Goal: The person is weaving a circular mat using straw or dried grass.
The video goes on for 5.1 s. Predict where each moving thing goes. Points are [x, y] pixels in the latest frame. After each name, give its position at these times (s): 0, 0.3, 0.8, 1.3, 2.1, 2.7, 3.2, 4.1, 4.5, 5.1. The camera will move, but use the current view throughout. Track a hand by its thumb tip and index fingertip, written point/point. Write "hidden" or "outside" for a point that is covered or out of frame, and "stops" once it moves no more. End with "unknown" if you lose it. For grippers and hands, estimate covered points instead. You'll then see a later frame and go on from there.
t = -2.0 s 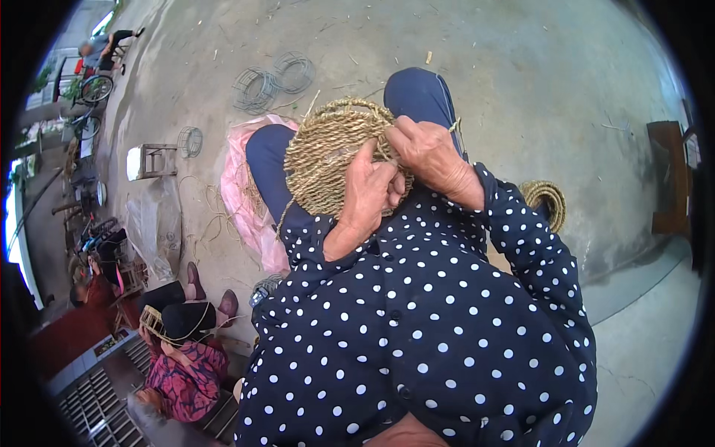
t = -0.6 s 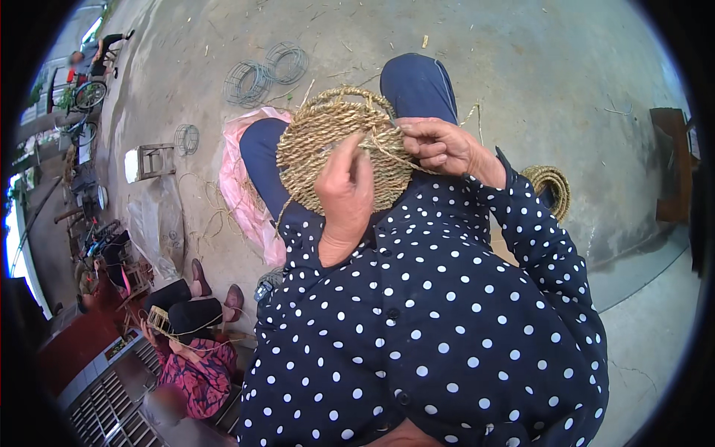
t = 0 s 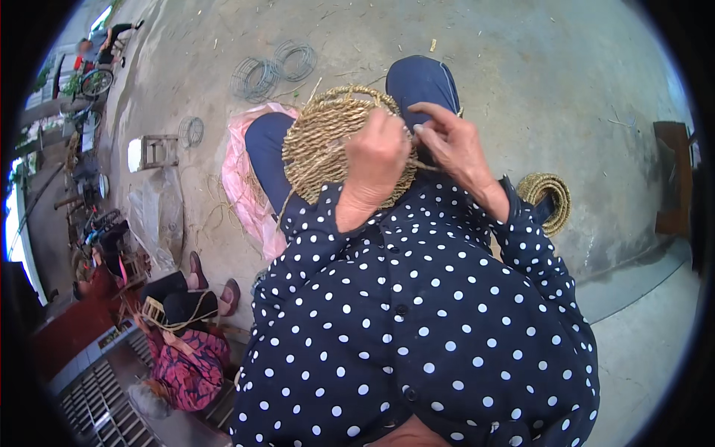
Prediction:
twisted straw cord: [420, 164] [430, 166] [456, 114] [509, 119] [431, 126] [436, 126] [436, 168] [425, 176] [418, 189] [412, 210]
left hand: [400, 131]/[399, 130] [402, 135]/[400, 122] [358, 163]/[358, 144] [377, 149]/[374, 126] [367, 146]/[372, 132] [353, 154]/[357, 139] [350, 124]/[352, 102] [363, 141]/[376, 128] [383, 161]/[395, 149] [375, 177]/[381, 166]
right hand: [421, 129]/[413, 114] [411, 130]/[405, 125] [534, 98]/[536, 78] [615, 137]/[617, 136] [452, 125]/[458, 126] [506, 113]/[475, 104] [523, 92]/[512, 78] [409, 137]/[396, 126] [405, 139]/[393, 135] [409, 127]/[398, 131]

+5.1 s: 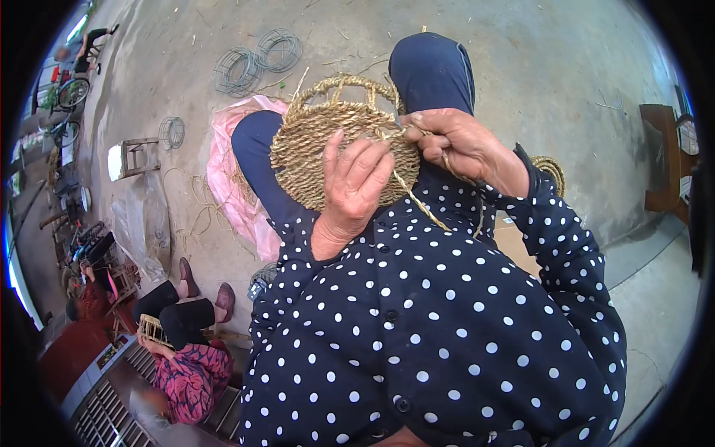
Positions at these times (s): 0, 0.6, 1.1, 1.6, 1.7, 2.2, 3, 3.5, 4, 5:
round woven straw basket: [344, 145] [339, 142] [352, 146] [344, 149] [347, 146] [359, 143] [364, 143] [352, 147] [340, 146] [348, 139]
twisted straw cord: [422, 201] [421, 189] [435, 179] [291, 181] [308, 170] stops
left hand: [382, 170]/[390, 157] [382, 144]/[390, 126] [343, 152]/[352, 144] [192, 255]/[184, 248] [204, 217]/[196, 202] outside/[170, 437] [168, 446]/[164, 442] outside [143, 425]/[119, 421] [233, 212]/[211, 205]
right hand: [414, 115]/[401, 120] [405, 108]/[388, 126] [465, 134]/[447, 108] [423, 105]/[403, 103] [421, 109]/[406, 104] [426, 119]/[416, 110] [427, 120]/[417, 113] [405, 115]/[405, 111] [393, 114]/[391, 106] [401, 109]/[397, 100]

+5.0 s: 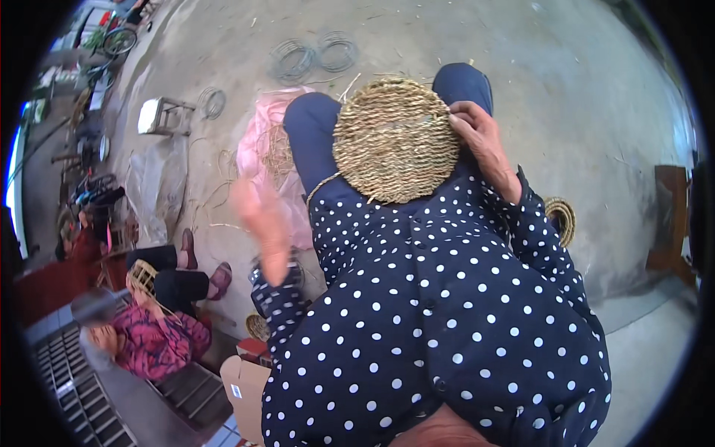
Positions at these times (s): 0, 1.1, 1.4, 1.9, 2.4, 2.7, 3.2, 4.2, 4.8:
twisted straw cord: [333, 177] [383, 142] [314, 217] [436, 193] [471, 159] [454, 170] [417, 177] [418, 159] [393, 188]
yellow-handled scissors: hidden hidden hidden hidden hidden hidden hidden [285, 222] [319, 209]
left hand: [272, 180]/[252, 169] [337, 168]/[340, 166] [195, 222]/[192, 223] [421, 221]/[430, 216] [358, 240]/[374, 218] [268, 175]/[265, 155] [410, 173]/[410, 168] [406, 163]/[403, 156] [328, 213]/[320, 210]
right hand: [452, 118]/[448, 112] [463, 119]/[463, 108] [364, 225]/[369, 211] [472, 71]/[458, 62] [538, 81]/[532, 71] [495, 91]/[480, 96] [424, 172]/[423, 167] [435, 165]/[435, 158] [446, 120]/[438, 114]

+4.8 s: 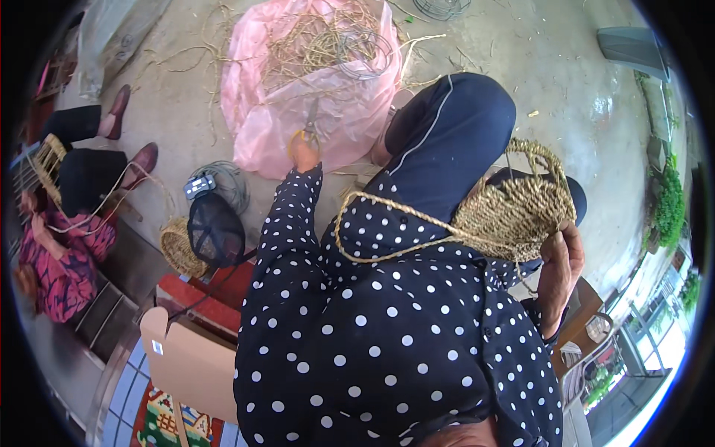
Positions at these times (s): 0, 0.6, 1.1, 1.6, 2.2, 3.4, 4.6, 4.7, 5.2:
round woven straw basket: [517, 203] [517, 201] [514, 206] [494, 194] stops
twisted straw cord: [469, 235] [465, 234] [467, 237] [607, 215] [558, 231] [520, 262] [507, 266] stops
yellow-handled scissors: [307, 132] [327, 137] [326, 131] [501, 250] [523, 279] [278, 155] hidden hidden hidden
left hand: [311, 140]/[305, 131] [330, 144]/[321, 140] [342, 131]/[337, 134] [446, 212]/[490, 173] [475, 233]/[502, 211] [279, 152]/[270, 153] [529, 163]/[541, 120] [527, 169]/[537, 120] [539, 190]/[573, 158]
right hand: [557, 236]/[554, 221] [557, 234]/[556, 221] [555, 223]/[550, 220] [606, 245]/[617, 214] [563, 250]/[581, 225] [574, 245]/[578, 234] [544, 221]/[551, 218] [543, 223]/[550, 218] [546, 220]/[560, 216]

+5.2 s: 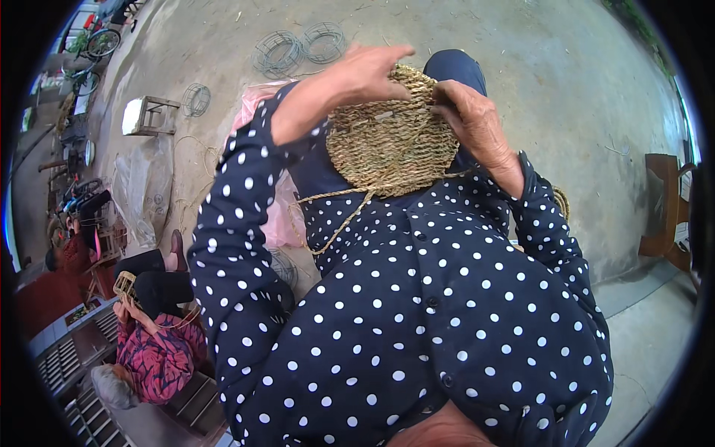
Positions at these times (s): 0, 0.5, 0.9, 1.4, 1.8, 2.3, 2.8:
twisted straw cord: [450, 175] [450, 178] [440, 178] [439, 179] [439, 178] [476, 135] [467, 129]
left hand: [400, 97]/[409, 49] [397, 113]/[425, 88] [399, 111]/[426, 89] [398, 111]/[424, 88] [391, 106]/[420, 83] [391, 99]/[421, 83] [406, 96]/[417, 85]
right hand: [438, 109]/[439, 93] [438, 112]/[443, 102] [431, 125]/[418, 108] [425, 133]/[410, 116] [422, 126]/[410, 116] [408, 123]/[400, 111] [408, 124]/[406, 116]

